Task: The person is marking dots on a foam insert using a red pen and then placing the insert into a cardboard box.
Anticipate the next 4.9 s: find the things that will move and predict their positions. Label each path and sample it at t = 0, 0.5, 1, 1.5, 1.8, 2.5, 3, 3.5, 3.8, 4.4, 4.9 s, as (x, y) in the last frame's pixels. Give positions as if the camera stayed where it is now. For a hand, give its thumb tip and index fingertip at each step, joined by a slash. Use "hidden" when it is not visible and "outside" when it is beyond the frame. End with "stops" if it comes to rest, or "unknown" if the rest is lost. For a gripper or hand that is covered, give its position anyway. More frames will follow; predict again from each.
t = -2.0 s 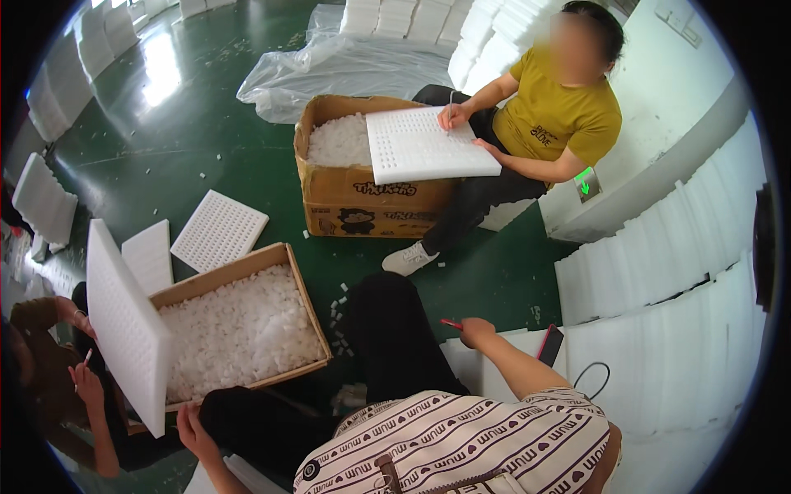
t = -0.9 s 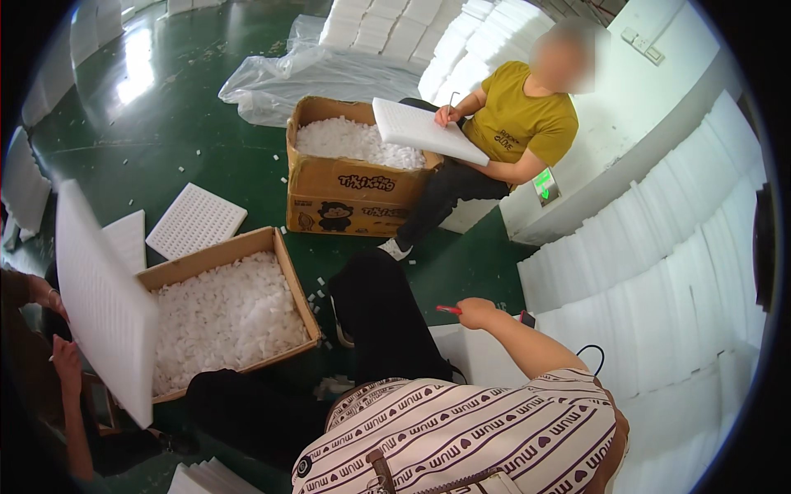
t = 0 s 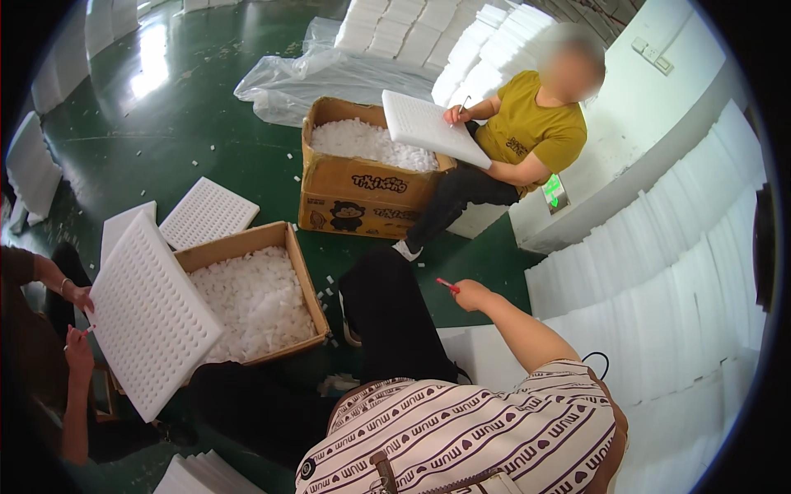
red pen: (450, 287) (434, 276) (326, 209) (300, 257) (389, 215) (336, 242) (330, 244) (318, 228) (316, 230) (328, 233) (332, 231)
white perforated foam insert: hidden hidden hidden (87, 293) (276, 194) (264, 244) (261, 246) (257, 240) (245, 250) (257, 279) (262, 270)
left hand: outside outside outside (190, 471)/(154, 443) (264, 325)/(254, 290) (271, 328)/(274, 315) (256, 325)/(256, 317) (255, 323)/(259, 318) (249, 332)/(260, 329) (245, 326)/(250, 323) (273, 325)/(270, 321)
right hand: (455, 296)/(457, 299) (437, 287)/(439, 291) (313, 212)/(297, 209) (275, 275)/(259, 275) (361, 222)/(353, 228) (317, 250)/(318, 259) (308, 253)/(310, 261) (299, 239)/(301, 247) (300, 240)/(299, 246) (314, 259)/(320, 268) (312, 240)/(317, 265)

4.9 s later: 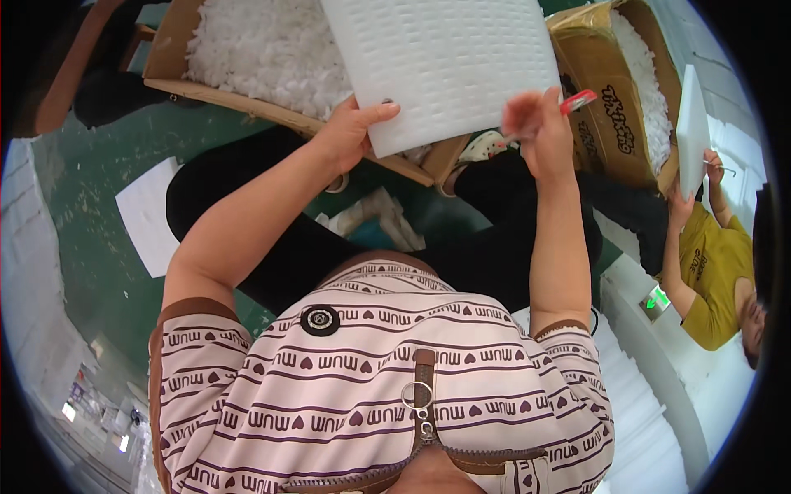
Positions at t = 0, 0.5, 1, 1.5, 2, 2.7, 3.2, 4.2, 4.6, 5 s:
red pen: (559, 111) (482, 108) (480, 111) (443, 123) (408, 135) (418, 125) (457, 123) (445, 128) (451, 121) (391, 151)
white perforated foam insert: (439, 52) (444, 55) (449, 55) (459, 45) (440, 49) (445, 53) (441, 59) (451, 65) (443, 59) (438, 44)
left hand: (391, 116)/(390, 103) (395, 113)/(398, 99) (393, 113)/(396, 103) (386, 111)/(392, 96) (371, 113)/(374, 95) (366, 120)/(373, 104) (378, 100)/(385, 98) (383, 98)/(391, 92) (379, 103)/(389, 98) (357, 108)/(373, 110)
right hand: (530, 91)/(504, 115) (453, 84)/(451, 105) (459, 88)/(446, 110) (394, 101)/(406, 113) (392, 104)/(403, 117) (395, 116)/(400, 125) (443, 88)/(430, 108) (414, 102)/(413, 120) (422, 103)/(417, 122) (367, 138)/(374, 144)

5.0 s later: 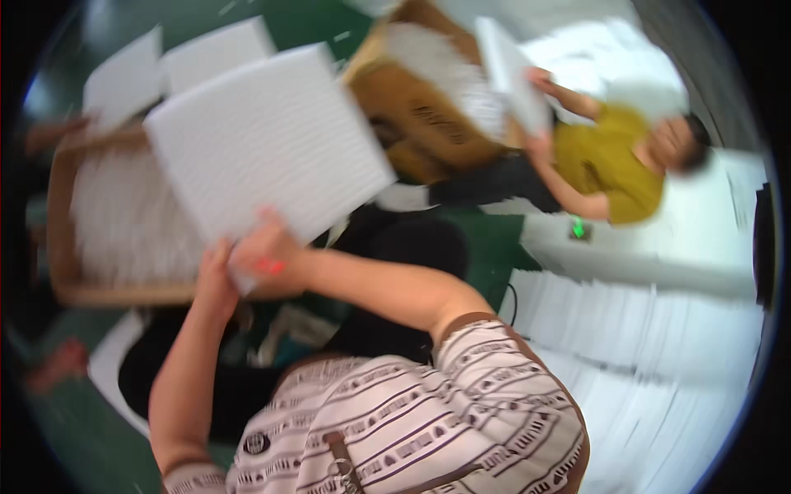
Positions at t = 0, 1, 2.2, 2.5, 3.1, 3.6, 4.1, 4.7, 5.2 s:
red pen: (268, 266) (280, 247) (299, 213) (301, 244) (528, 263) (513, 333) (379, 196) (285, 221) (286, 220)
white perforated foam insert: (266, 154) (277, 148) (277, 159) (280, 151) (277, 145) stops
left hand: (228, 242)/(241, 236) (217, 229)/(226, 216) (247, 225)/(252, 216) (252, 228)/(257, 219) (244, 241)/(240, 230) stops
right hand: (245, 264)/(252, 267) (256, 243)/(263, 251) (275, 206)/(279, 221) (261, 245)/(263, 245) (522, 248)/(510, 242) (500, 348)/(502, 352) (346, 198)/(334, 208) (260, 232)/(265, 236) (262, 223)/(270, 231)

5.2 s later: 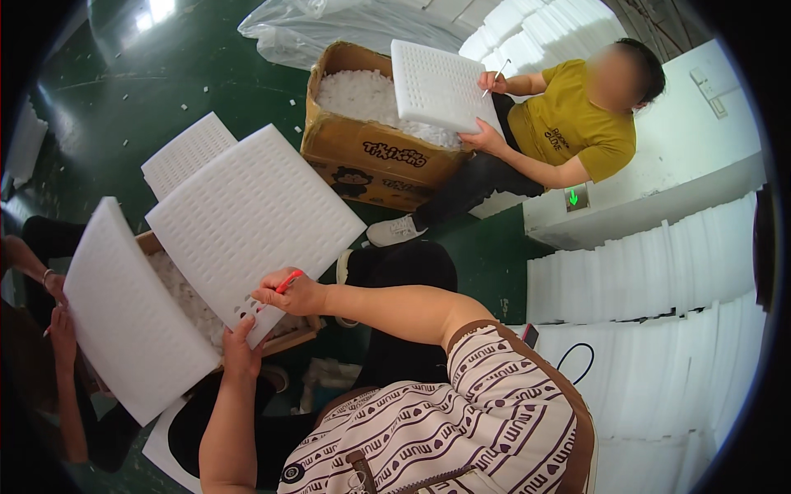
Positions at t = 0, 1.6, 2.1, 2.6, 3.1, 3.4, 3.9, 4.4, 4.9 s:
red pen: (277, 289) (301, 272) (307, 249) (310, 262) (311, 253) (302, 274) (300, 254) (303, 249) (308, 247)
white perforated foam insert: (256, 227) (256, 249) (256, 249) (258, 249) (257, 245) (257, 244) (257, 245) (259, 246) (264, 246)
left hand: (248, 320)/(245, 308) (251, 310)/(252, 304) (250, 311)/(251, 303) (250, 312)/(252, 306) (251, 313)/(253, 306) (256, 312)/(256, 305) (258, 314)/(257, 304) (261, 316)/(259, 306) (264, 318)/(262, 308)
right hand: (257, 298)/(267, 302) (271, 284)/(277, 289) (281, 261)/(286, 274) (283, 273)/(291, 282) (284, 256)/(292, 271) (274, 278)/(285, 275) (273, 260)/(280, 267) (277, 252)/(282, 269) (286, 239)/(291, 257)

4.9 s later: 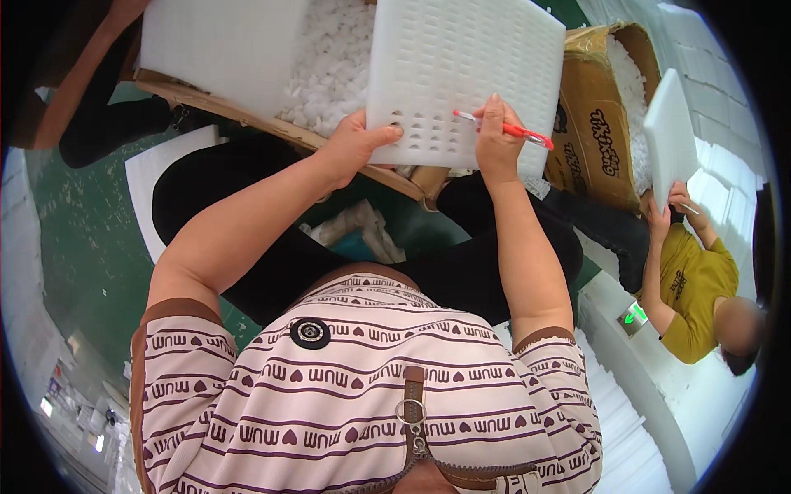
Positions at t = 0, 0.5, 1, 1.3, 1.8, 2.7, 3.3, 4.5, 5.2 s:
red pen: (504, 127) (480, 123) (480, 132) (491, 131) (473, 134) (497, 128) (505, 132) (509, 125) (464, 132)
left hand: (396, 135)/(398, 124) (405, 140)/(408, 126) (400, 126)/(403, 109) (398, 125)/(400, 110) (410, 131)/(412, 115) (406, 125)/(414, 113) (397, 127)/(405, 106) (383, 127)/(392, 105) (397, 134)/(404, 110)
right hand: (495, 100)/(478, 116) (464, 101)/(466, 118) (467, 106)/(462, 121) (472, 107)/(464, 121) (453, 107)/(443, 127) (481, 100)/(466, 119) (493, 104)/(477, 123) (482, 102)/(472, 111) (449, 97)/(444, 113)

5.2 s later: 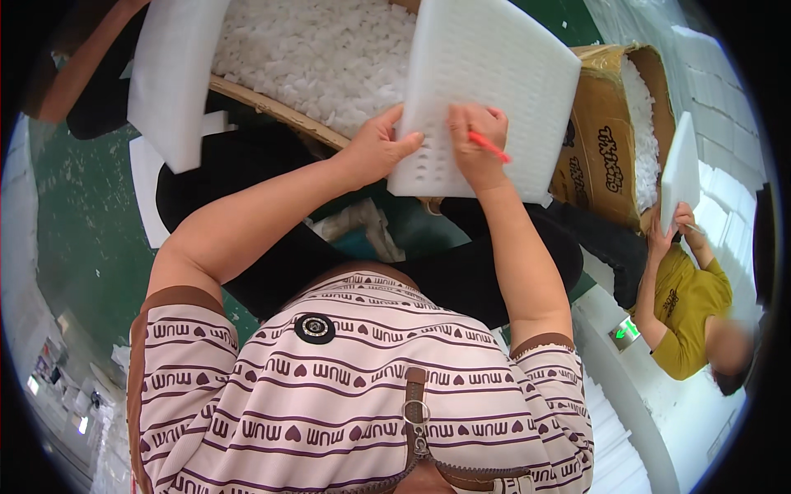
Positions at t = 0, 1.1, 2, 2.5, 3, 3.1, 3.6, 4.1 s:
red pen: (478, 140) (499, 121) (526, 128) (489, 126) (495, 125) (523, 127) (511, 123) (517, 124)
white perforated foam insert: (488, 99) (485, 100) (484, 101) (478, 104) (472, 102) stops
left hand: (412, 135)/(420, 112) (413, 139)/(416, 96) (404, 128)/(406, 105) (407, 127)/(410, 112) (404, 125)/(410, 103) (394, 119)/(400, 98) stops
right hand: (467, 104)/(459, 119) (491, 93)/(470, 106) (517, 100)/(496, 115) (464, 103)/(465, 119) (477, 98)/(467, 117) (510, 100)/(497, 117) (495, 101)/(484, 118) (505, 98)/(489, 116)

